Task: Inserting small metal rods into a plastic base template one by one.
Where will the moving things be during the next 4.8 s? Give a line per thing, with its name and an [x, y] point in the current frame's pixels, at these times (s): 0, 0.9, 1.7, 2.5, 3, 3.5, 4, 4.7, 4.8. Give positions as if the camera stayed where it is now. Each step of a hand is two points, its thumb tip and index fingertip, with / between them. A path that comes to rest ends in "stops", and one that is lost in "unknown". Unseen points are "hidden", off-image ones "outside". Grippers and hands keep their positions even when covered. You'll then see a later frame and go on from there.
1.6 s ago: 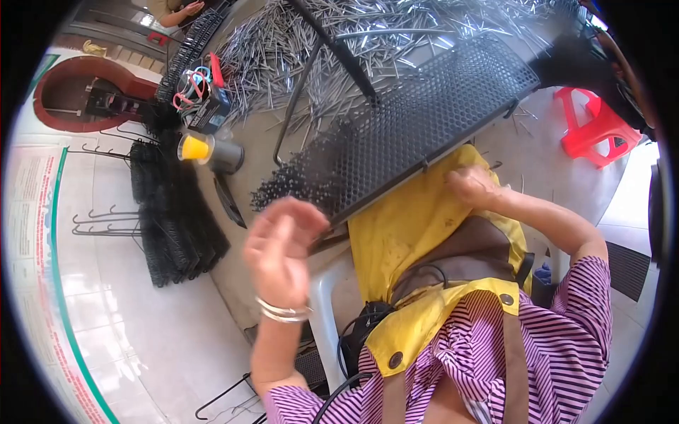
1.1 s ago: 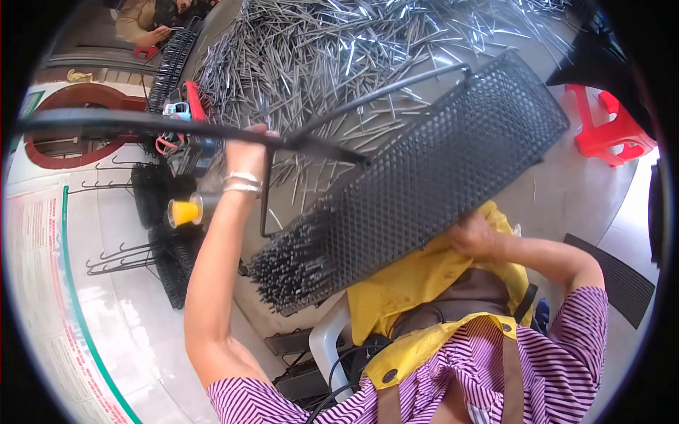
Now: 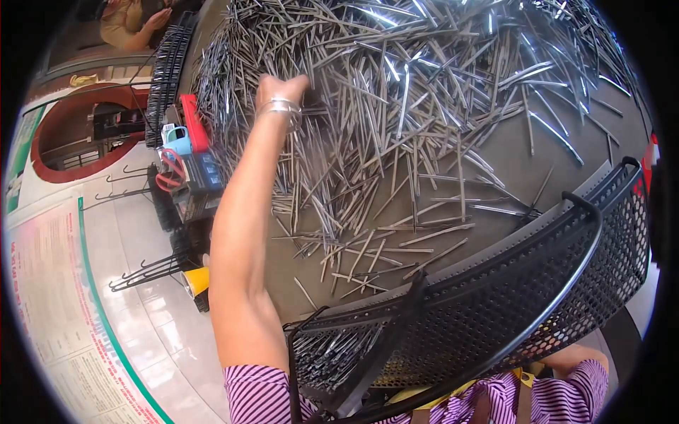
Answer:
bundle of metal rods: hidden [328, 113] [296, 108] [223, 155] [154, 243] [329, 423] [408, 419] [412, 393] [412, 394]
left hand: [302, 82]/[273, 85] [335, 132]/[296, 87] [289, 148]/[278, 131] [225, 128]/[216, 132] [130, 226]/[138, 222] outside/[347, 419] [428, 417]/[432, 400] [428, 406]/[428, 392] [428, 405]/[428, 393]
right hand: [459, 302]/[447, 284] [464, 331]/[455, 312] [469, 351]/[460, 332] [480, 320]/[472, 313] [479, 319]/[487, 321] [443, 400]/[443, 394] outside/[377, 419] [418, 397]/[421, 373] [413, 395]/[420, 376]

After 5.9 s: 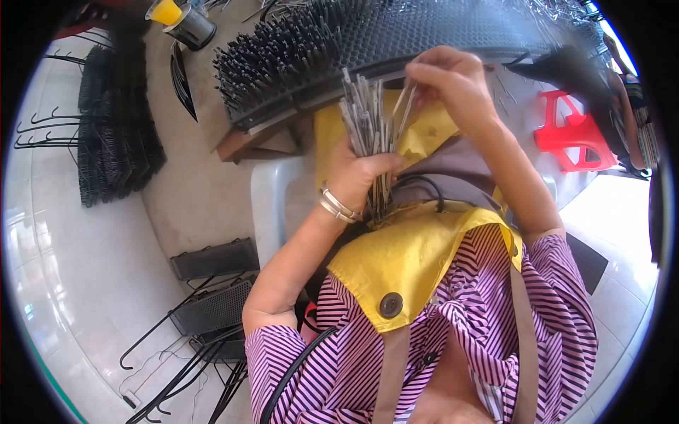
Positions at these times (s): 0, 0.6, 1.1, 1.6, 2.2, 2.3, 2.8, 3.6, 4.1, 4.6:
bundle of metal rods: [371, 140] [344, 150] [347, 151] [347, 151] [364, 156] [364, 156] [366, 157] [356, 156] stops
few thin metal rods: [402, 110] [360, 32] [336, 24] hidden hidden hidden hidden hidden hidden hidden
small bunch of metal rods: hidden hidden hidden hidden hidden hidden [388, 125] [403, 93] [387, 61] [368, 33]
left hand: [398, 160]/[391, 142] [372, 158]/[362, 142] [375, 158]/[367, 145] [376, 158]/[366, 141] [389, 173]/[386, 146] [392, 171]/[388, 155] [392, 172]/[390, 152] [380, 167]/[372, 134] [373, 166]/[365, 134] [375, 165]/[364, 135]
right hand: [410, 70]/[412, 72] [373, 4]/[376, 7] [337, 15]/[341, 7] [342, 50]/[334, 28] [369, 98]/[368, 96] [378, 96]/[376, 95] [382, 104]/[381, 105] [419, 61]/[411, 60] [407, 33]/[402, 30] [383, 11]/[382, 5]

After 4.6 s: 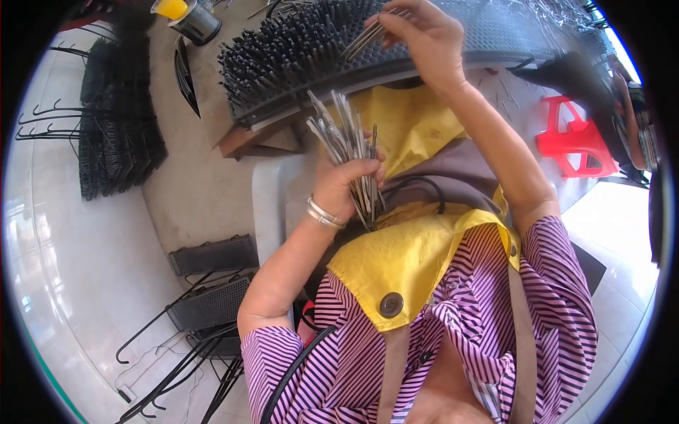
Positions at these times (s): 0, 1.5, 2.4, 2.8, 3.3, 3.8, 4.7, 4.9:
small bunch of metal rods: [371, 36] [364, 43] [359, 37] [353, 35] [345, 35] [340, 35] [336, 44] [330, 43]
right hand: [387, 16]/[387, 9] [382, 28]/[376, 19] [372, 17]/[367, 13] [363, 13]/[359, 10] [343, 14]/[339, 12] [340, 22]/[335, 16] [340, 38]/[333, 29] [331, 34]/[325, 26]

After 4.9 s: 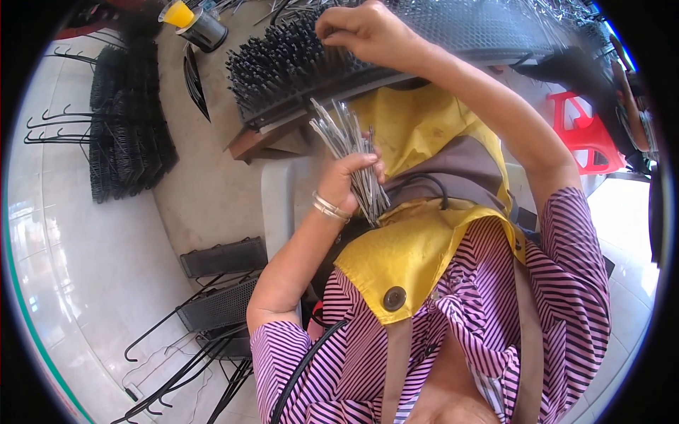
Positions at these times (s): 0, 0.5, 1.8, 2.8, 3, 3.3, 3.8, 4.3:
bundle of metal rods: [354, 158] hidden [358, 159] [364, 158] [371, 164] [374, 160] [388, 122] [384, 127]
thin metal rod: hidden hidden hidden hidden hidden [391, 106] [412, 64] [380, 0]
right hand: [334, 40]/[328, 32] [324, 45]/[316, 39] [337, 44]/[343, 41] [354, 77]/[356, 58] [365, 114]/[358, 103] [396, 88]/[393, 80] [425, 40]/[421, 36] outside

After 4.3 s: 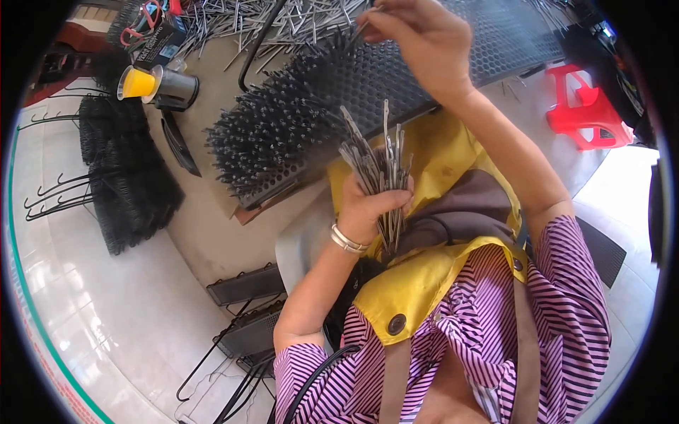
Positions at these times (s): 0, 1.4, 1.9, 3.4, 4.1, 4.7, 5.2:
thin metal rod: hidden [390, 139] [371, 22] hidden hidden hidden hidden
thin metal rod: hidden hidden hidden [371, 59] [325, 52] [332, 47] hidden
right hand: [380, 14]/[381, 10] [388, 108]/[387, 101] [381, 8]/[385, 2] [403, 21]/[402, 35] [338, 50]/[347, 41] [340, 43]/[350, 36] [344, 66]/[356, 55]

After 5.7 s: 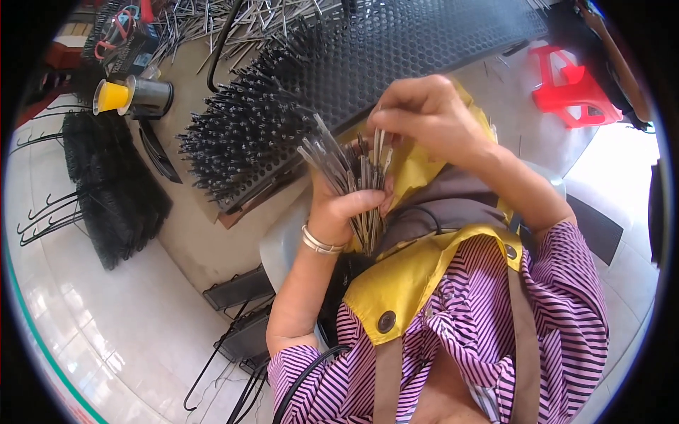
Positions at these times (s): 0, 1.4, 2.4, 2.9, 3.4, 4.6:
bundle of metal rods: [355, 184] [354, 190] [363, 201] [362, 196] stops
thin metal rod: [379, 145] [311, 42] hidden hidden hidden hidden
thin metal rod: hidden hidden [346, 144] [361, 90] [305, 44] [256, 63]
left hand: [381, 198]/[377, 153] [380, 203]/[377, 151] [383, 211]/[390, 161] [384, 202]/[386, 154] stops
right hand: [377, 118]/[377, 122] [326, 17]/[325, 16] [340, 141]/[334, 131] [370, 42]/[370, 55] [301, 33]/[308, 28] [256, 57]/[269, 49]

